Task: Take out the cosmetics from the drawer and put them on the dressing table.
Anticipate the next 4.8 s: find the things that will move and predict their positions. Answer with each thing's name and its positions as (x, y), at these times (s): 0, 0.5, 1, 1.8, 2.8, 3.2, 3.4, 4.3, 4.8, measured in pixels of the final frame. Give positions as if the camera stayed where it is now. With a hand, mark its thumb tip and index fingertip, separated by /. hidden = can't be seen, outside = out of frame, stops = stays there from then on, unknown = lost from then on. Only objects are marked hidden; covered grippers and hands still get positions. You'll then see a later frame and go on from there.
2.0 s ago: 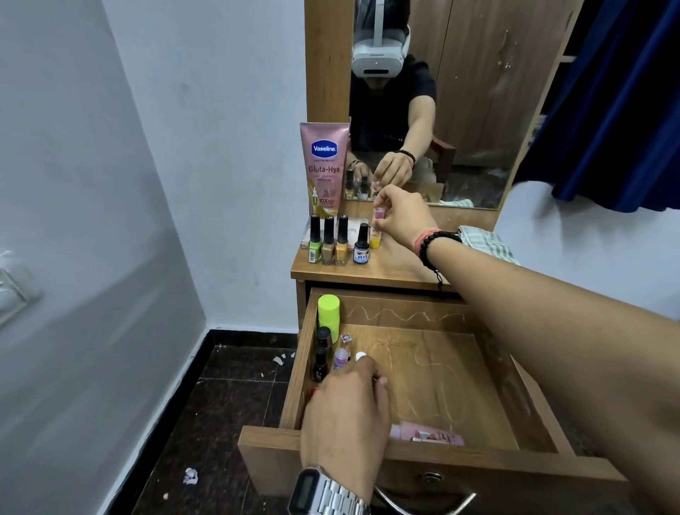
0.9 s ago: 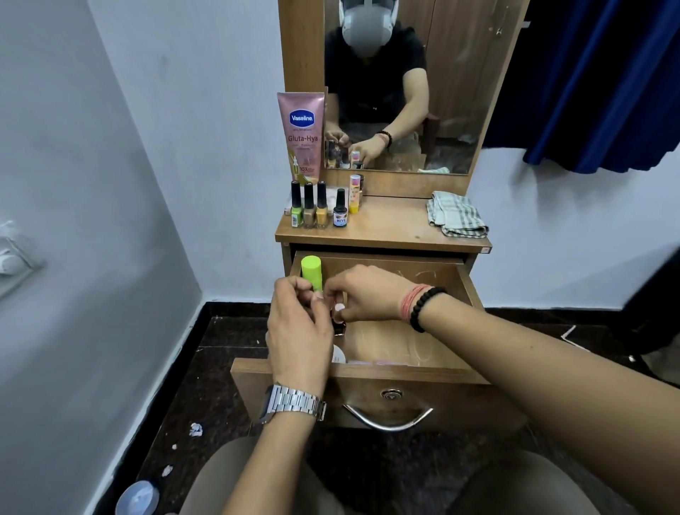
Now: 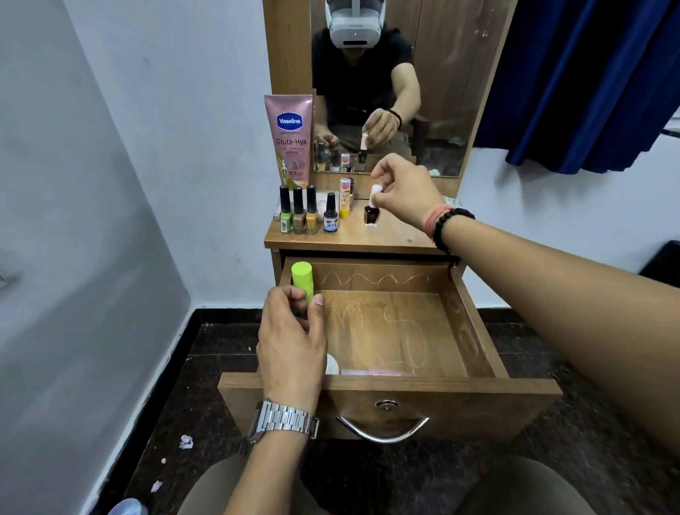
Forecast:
dark nail polish with white cap: (373, 206) (345, 209) (347, 201) stops
dark red nail polish with black cap: hidden hidden hidden (297, 323) (355, 213) (348, 218) stops
left hand: (319, 296)/(305, 296) (320, 296)/(309, 300) (305, 307)/(310, 299) (285, 303)/(300, 293) (360, 197)/(362, 187) (351, 203)/(353, 196) (348, 205)/(353, 198) (326, 282)/(331, 277) (297, 298)/(309, 286)
right hand: (379, 194)/(374, 178) (351, 194)/(349, 179) (364, 162)/(374, 155) (374, 322)/(378, 323) (378, 319)/(379, 319) (376, 320)/(376, 319) (375, 323)/(375, 320) (375, 329)/(375, 324) (374, 330)/(374, 325)

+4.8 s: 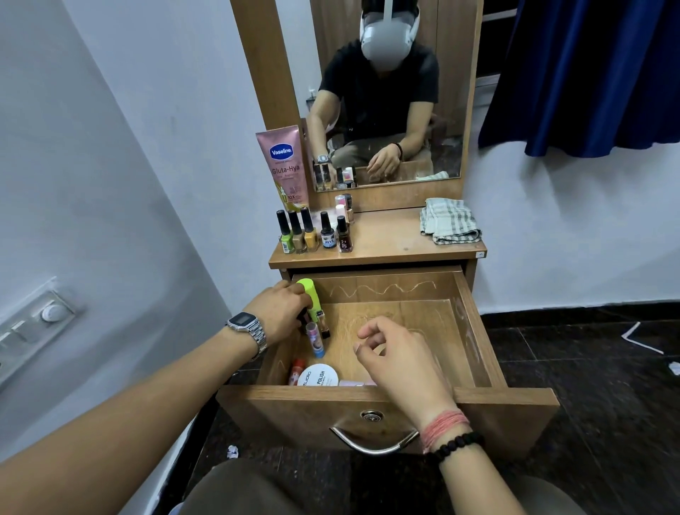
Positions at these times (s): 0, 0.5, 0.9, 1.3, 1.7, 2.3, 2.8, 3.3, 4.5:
clear nail polish with black cap: (304, 317) (304, 311) (344, 234) (372, 198) (368, 209) stops
purple lip balm with blue base: (314, 340) (314, 340) (314, 340) (314, 340) (314, 340) (314, 340) (314, 340) (314, 340) (365, 213)
left hand: (299, 313)/(312, 301) (303, 303)/(310, 297) (336, 219)/(340, 205) (368, 187)/(374, 177) (361, 190)/(368, 190) (357, 190)/(366, 192) (377, 181)/(383, 181) (321, 270)/(327, 266) (368, 206)/(357, 193)
right hand: (358, 341)/(359, 336) (357, 343)/(358, 337) (359, 344)/(357, 336) (355, 340)/(357, 332) (356, 340)/(357, 331) (353, 340)/(357, 329) (353, 340)/(356, 334) (372, 350)/(364, 341) (367, 346)/(362, 342)

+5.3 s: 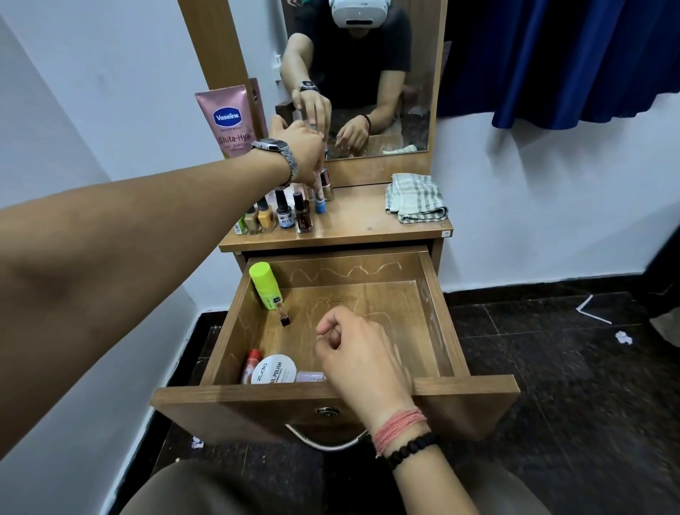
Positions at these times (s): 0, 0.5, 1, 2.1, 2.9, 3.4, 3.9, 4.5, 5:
small lipstick with black base: (282, 313) (282, 313) (281, 318) (314, 206) stops
neon green bottle: (266, 285) (266, 285) (266, 285) (266, 285) (266, 285) (277, 298) (362, 169) (348, 173) (347, 172)
left hand: (320, 187)/(314, 170) (323, 183)/(327, 170) (238, 320)/(245, 308) (242, 319)/(252, 314) (239, 320)/(251, 315) (237, 321)/(250, 316) (245, 332)/(254, 314) (244, 324)/(255, 312) (252, 334)/(271, 329)
right hand: (321, 336)/(318, 329) (318, 339)/(310, 330) (278, 293)/(266, 287) (316, 192)/(310, 180) (269, 271)/(248, 247) (269, 302)/(270, 275) (350, 158)/(357, 136) (336, 162)/(345, 143) (336, 178)/(350, 146)

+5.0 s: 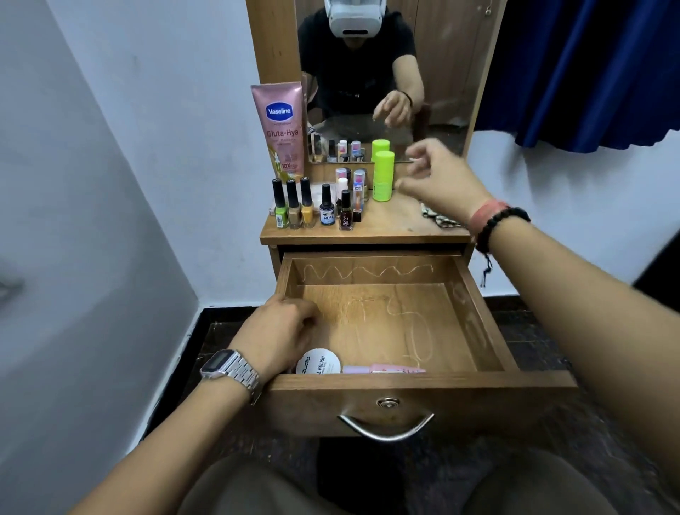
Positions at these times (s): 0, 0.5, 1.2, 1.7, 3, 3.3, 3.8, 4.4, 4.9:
pink bottle with lilac cap: (385, 370) (385, 370) (423, 339) (457, 295) (390, 177) (390, 178) (391, 177) (386, 180) (385, 179)
left hand: (302, 325)/(318, 321) (347, 355)/(356, 339) (405, 346)/(409, 326) (433, 316)/(442, 275) (386, 162)/(389, 146) (387, 160)/(395, 145) (386, 152)/(397, 142) (385, 150)/(394, 143) (393, 143)/(403, 131)
right hand: (395, 178)/(408, 149) (403, 329)/(413, 292) (427, 300)/(436, 275) (440, 290)/(447, 278) (469, 273)/(438, 273) (466, 274)/(438, 275) (464, 274)/(437, 277) (459, 276)/(436, 277) (457, 275)/(435, 278)

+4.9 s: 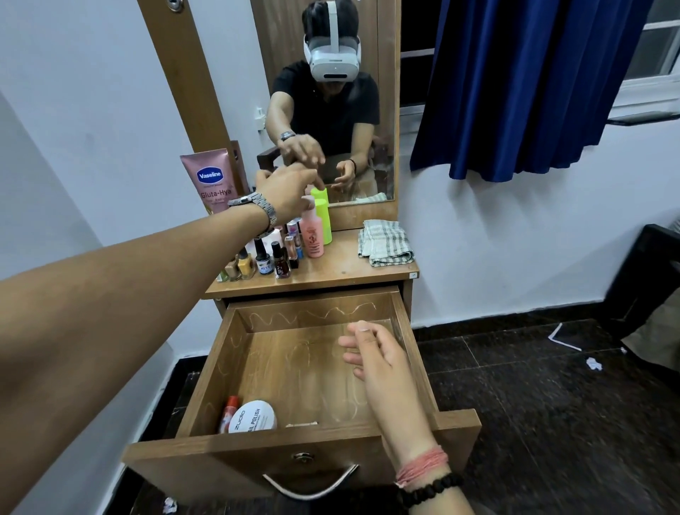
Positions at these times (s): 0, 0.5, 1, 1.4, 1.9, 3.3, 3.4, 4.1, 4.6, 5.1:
red lip balm tube: (228, 413) (229, 412) (229, 412) (222, 410) (283, 345) (312, 246) (313, 248) (308, 250) stops
left hand: (314, 196)/(323, 184) (245, 414)/(269, 393) (233, 417)/(245, 395) (229, 402)/(231, 389) (284, 340)/(294, 331) (311, 240)/(317, 221) (313, 238)/(314, 218) (311, 234)/(300, 212) (317, 207)/(299, 189) (264, 408)/(276, 375)
right hand: (361, 324)/(345, 327) (342, 333)/(333, 340) (339, 336)/(331, 340) (338, 338)/(331, 341) (318, 354)/(320, 347) (325, 353)/(345, 327) (324, 354)/(345, 327) (323, 353)/(346, 324) (323, 353)/(347, 324) (312, 391)/(316, 398)

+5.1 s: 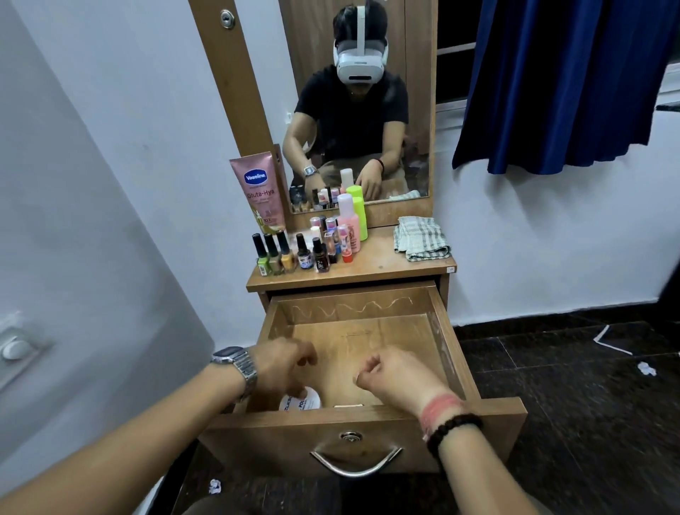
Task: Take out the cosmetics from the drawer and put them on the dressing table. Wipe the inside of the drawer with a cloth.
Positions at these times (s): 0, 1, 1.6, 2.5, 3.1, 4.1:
round white jar: (301, 400) (325, 380) (382, 267) (372, 253) stops
green checked cloth: (422, 238) (422, 238) (422, 238) (409, 238) (450, 232) (324, 347)
left hand: (309, 392)/(319, 362) (330, 389)/(323, 374) (330, 380)/(315, 394) (320, 367)/(304, 390) (316, 362)/(303, 382) (325, 373)/(312, 389)
right hand: (355, 375)/(359, 383) (339, 400)/(336, 359) (369, 285)/(381, 249) (415, 239)/(425, 226) (462, 232)/(457, 245) (328, 366)/(333, 328)

